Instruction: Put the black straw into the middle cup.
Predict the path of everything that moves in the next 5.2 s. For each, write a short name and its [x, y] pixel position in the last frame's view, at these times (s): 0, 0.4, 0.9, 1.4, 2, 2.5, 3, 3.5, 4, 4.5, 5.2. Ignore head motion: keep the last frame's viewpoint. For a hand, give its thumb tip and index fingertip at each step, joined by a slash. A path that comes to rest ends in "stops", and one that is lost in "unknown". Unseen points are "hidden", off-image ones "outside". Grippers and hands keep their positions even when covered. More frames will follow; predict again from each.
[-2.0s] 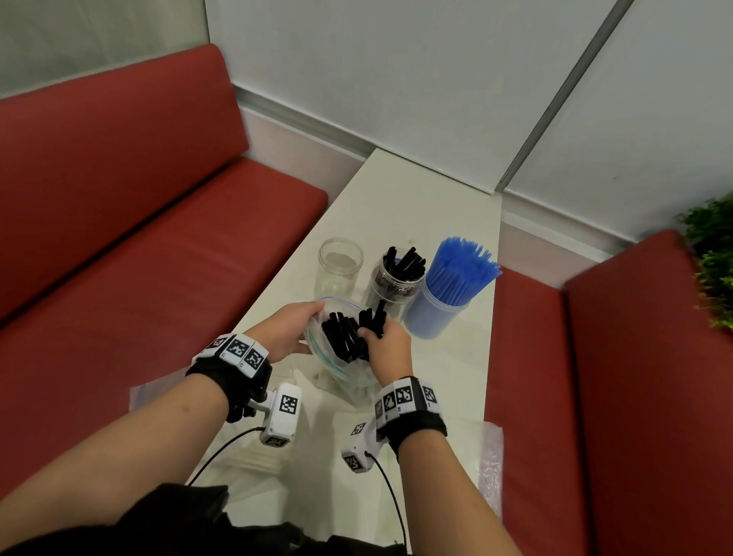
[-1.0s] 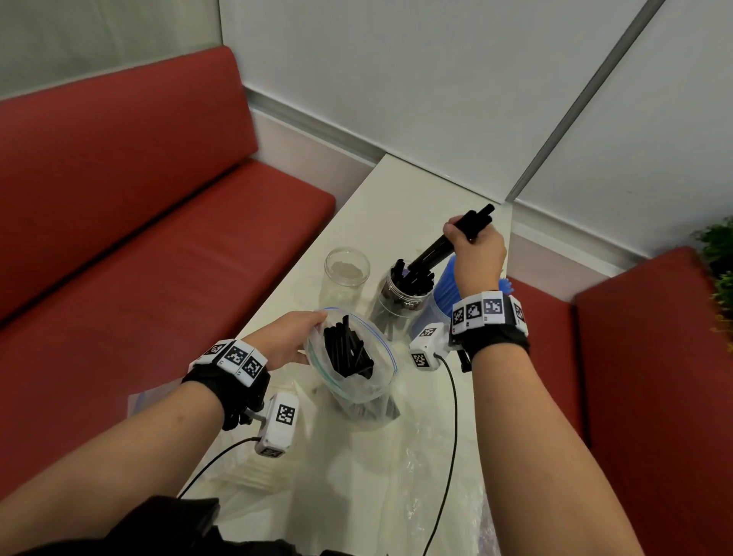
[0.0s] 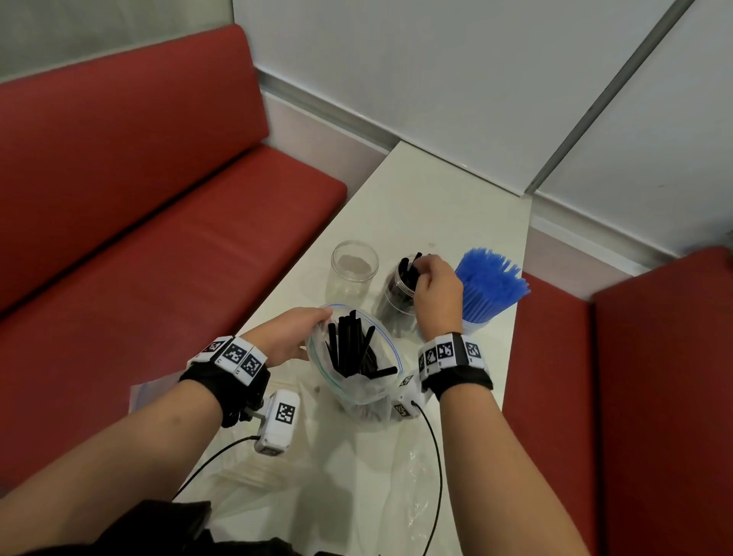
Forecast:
clear zip bag: [357, 367] [354, 378] [345, 388] [356, 379] [357, 371] [359, 367] [359, 365] [355, 367] [352, 378] [354, 376] [366, 375]
bunch of black straws: hidden hidden [371, 356] [395, 351] [449, 239] [432, 257] hidden hidden hidden hidden hidden
bunch of black straws: hidden hidden hidden hidden hidden hidden hidden hidden [373, 357] [365, 364] [488, 213]
left hand: [330, 310]/[340, 328] [332, 318]/[347, 332] [340, 327]/[353, 345] [333, 321]/[344, 334] [331, 312]/[340, 329] [334, 313]/[342, 328] [336, 311]/[338, 324] [342, 315]/[355, 325] [345, 323]/[363, 340] [343, 322]/[360, 344] [339, 317]/[354, 342]
right hand: [428, 275]/[415, 264] [369, 381]/[377, 355] [362, 365]/[372, 349] [390, 330]/[387, 331] [449, 222]/[447, 221] [440, 231]/[451, 204] [396, 263]/[425, 241] [373, 351]/[372, 336] [366, 362]/[368, 344] [355, 369]/[356, 360] [492, 192]/[492, 182]

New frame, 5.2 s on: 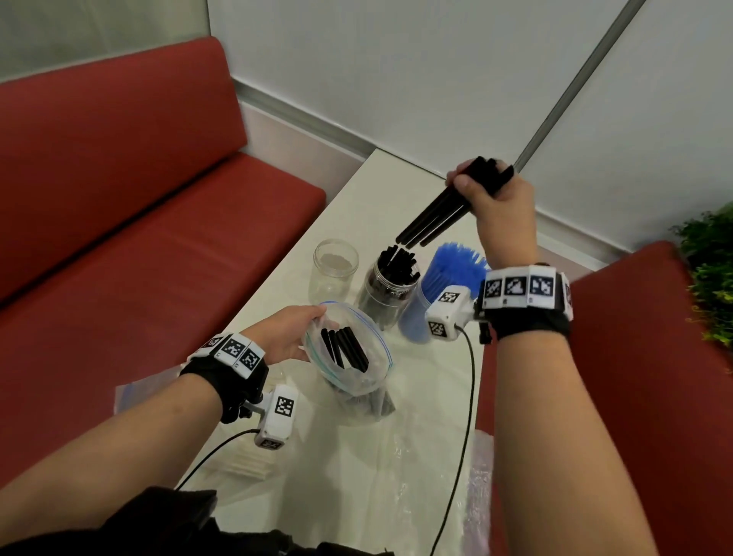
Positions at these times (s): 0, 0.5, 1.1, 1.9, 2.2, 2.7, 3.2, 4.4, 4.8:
bunch of black straws: [454, 203] [423, 221] [422, 223] [432, 222] [423, 233] [423, 240] hidden hidden hidden
bunch of black straws: [345, 349] [340, 339] [339, 339] [338, 340] [338, 340] [337, 339] [339, 340] [361, 357] [378, 347]
left hand: [323, 308]/[338, 331] [318, 301]/[335, 323] [317, 304]/[332, 320] [316, 306]/[328, 321] [315, 304]/[329, 319] [314, 304]/[328, 320] [316, 305]/[329, 320] [332, 308]/[344, 338] [329, 302]/[336, 325]
right hand: [456, 184]/[456, 176] [418, 202]/[417, 196] [418, 205]/[419, 200] [435, 206]/[440, 198] [415, 223]/[415, 217] [409, 230]/[418, 221] [404, 238]/[412, 224] [357, 371]/[360, 366] [366, 347]/[367, 341]

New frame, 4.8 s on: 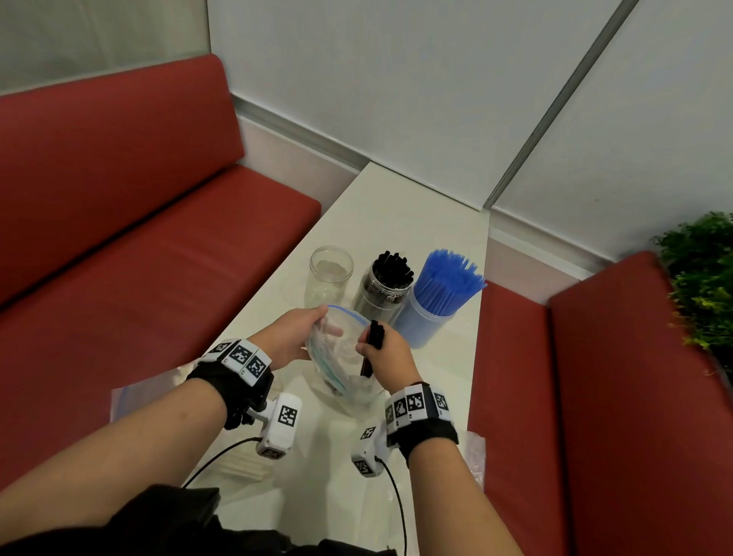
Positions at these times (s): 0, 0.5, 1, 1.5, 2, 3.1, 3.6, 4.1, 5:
bunch of black straws: [372, 347] [421, 253] [415, 243] [395, 250] hidden hidden hidden hidden hidden
bunch of black straws: hidden hidden hidden hidden hidden [338, 364] [348, 365] [358, 353] [426, 220]
left hand: [325, 304]/[331, 326] [319, 304]/[330, 324] [310, 304]/[316, 323] [311, 306]/[324, 324] [313, 306]/[322, 325] [317, 342]/[334, 325] [334, 336]/[330, 321] [315, 350]/[331, 329] [306, 341]/[315, 325]
right hand: [360, 348]/[362, 342] [419, 234]/[425, 230] [408, 231]/[414, 227] [408, 241]/[400, 226] [369, 261]/[385, 229] [337, 391]/[334, 359] [340, 382]/[344, 366] [347, 359]/[345, 356] [419, 213]/[419, 212]

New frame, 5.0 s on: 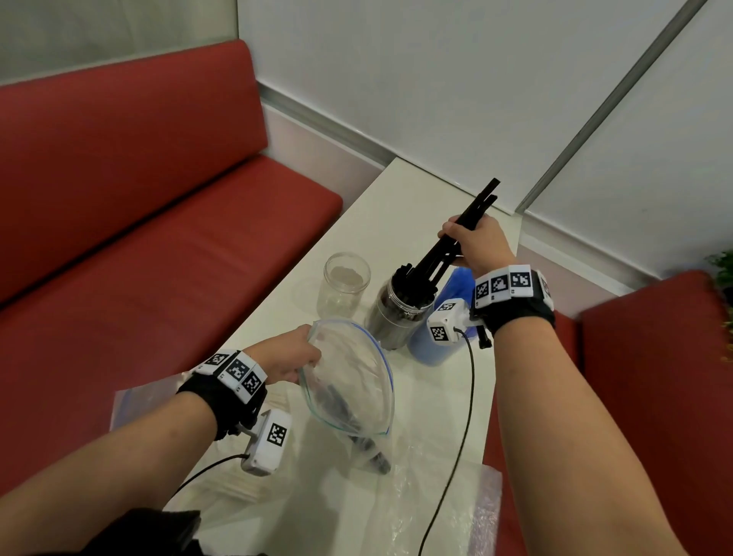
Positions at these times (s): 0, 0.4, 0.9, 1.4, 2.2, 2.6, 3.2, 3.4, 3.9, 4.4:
bunch of black straws: [454, 235] [453, 234] [459, 244] [453, 248] [442, 248] [450, 234] [493, 226] [484, 236] [463, 246] [475, 236]
left hand: [313, 361]/[324, 342] [312, 365]/[323, 346] [309, 368]/[322, 349] [311, 369]/[322, 351] stops
right hand: [446, 227]/[446, 225] [448, 222]/[451, 219] [447, 236]/[453, 235] [429, 253]/[432, 251] [416, 254]/[412, 254] [447, 225]/[443, 226] [490, 220]/[486, 218] [484, 229]/[479, 228] [428, 265]/[437, 260] [440, 258]/[438, 258]

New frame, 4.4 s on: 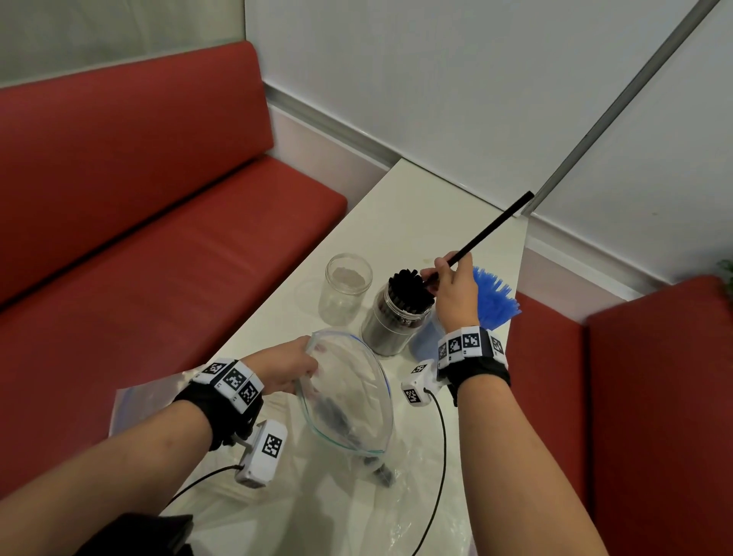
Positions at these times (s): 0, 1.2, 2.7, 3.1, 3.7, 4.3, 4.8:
clear zip bag: [347, 402] [345, 404] [348, 381] [326, 383] [384, 404] stops
bunch of black straws: [478, 238] [429, 267] hidden hidden hidden hidden hidden
bunch of black straws: [354, 440] [353, 443] [352, 386] [392, 394] [468, 286] [466, 261] [482, 244]
left hand: [313, 373]/[327, 355] [308, 376]/[322, 359] [340, 319]/[339, 349] [295, 353]/[307, 346] [419, 319]/[404, 254] stops
right hand: [442, 260]/[440, 260] [408, 276]/[418, 268] [335, 404]/[336, 398] [376, 382]/[364, 386] [473, 270]/[467, 281] [470, 243]/[466, 252] [482, 233]/[478, 244]

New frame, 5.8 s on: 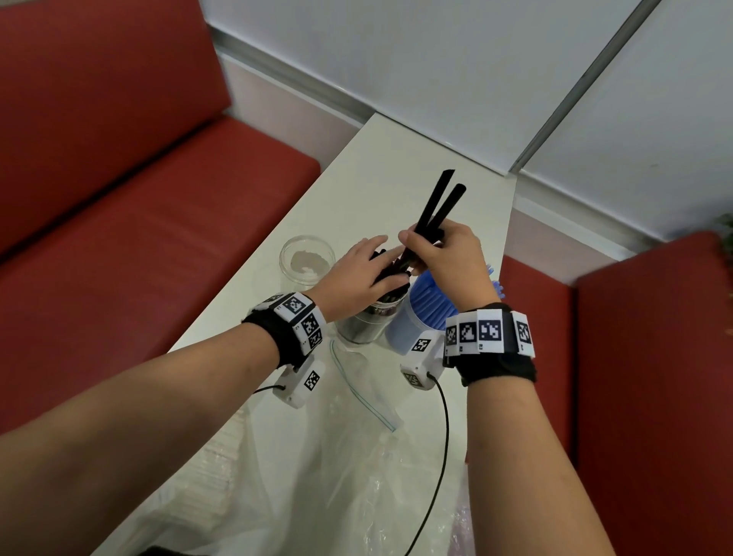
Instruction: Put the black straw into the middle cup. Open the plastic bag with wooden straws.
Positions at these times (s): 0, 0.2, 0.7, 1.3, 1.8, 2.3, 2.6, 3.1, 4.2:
clear zip bag: [352, 414] [352, 414] [352, 414] [352, 414] [352, 414] [336, 382] [346, 390] [294, 449] [373, 413]
bunch of black straws: [424, 229] [447, 218] [437, 244] [400, 266] hidden hidden hidden hidden hidden
left hand: [401, 276]/[402, 248] [393, 273]/[395, 247] [397, 315]/[378, 237] [391, 314]/[373, 238] [377, 314]/[367, 233] [320, 344]/[310, 384] [257, 272]/[269, 287] [326, 352]/[335, 379] [261, 285]/[269, 320]
right hand: [405, 230]/[407, 234] [431, 205]/[428, 220] [423, 237]/[431, 248] [376, 282]/[386, 271] [393, 296]/[396, 274] [386, 373]/[371, 390] [446, 445]/[429, 456] [361, 425]/[388, 395] [497, 464]/[474, 489]

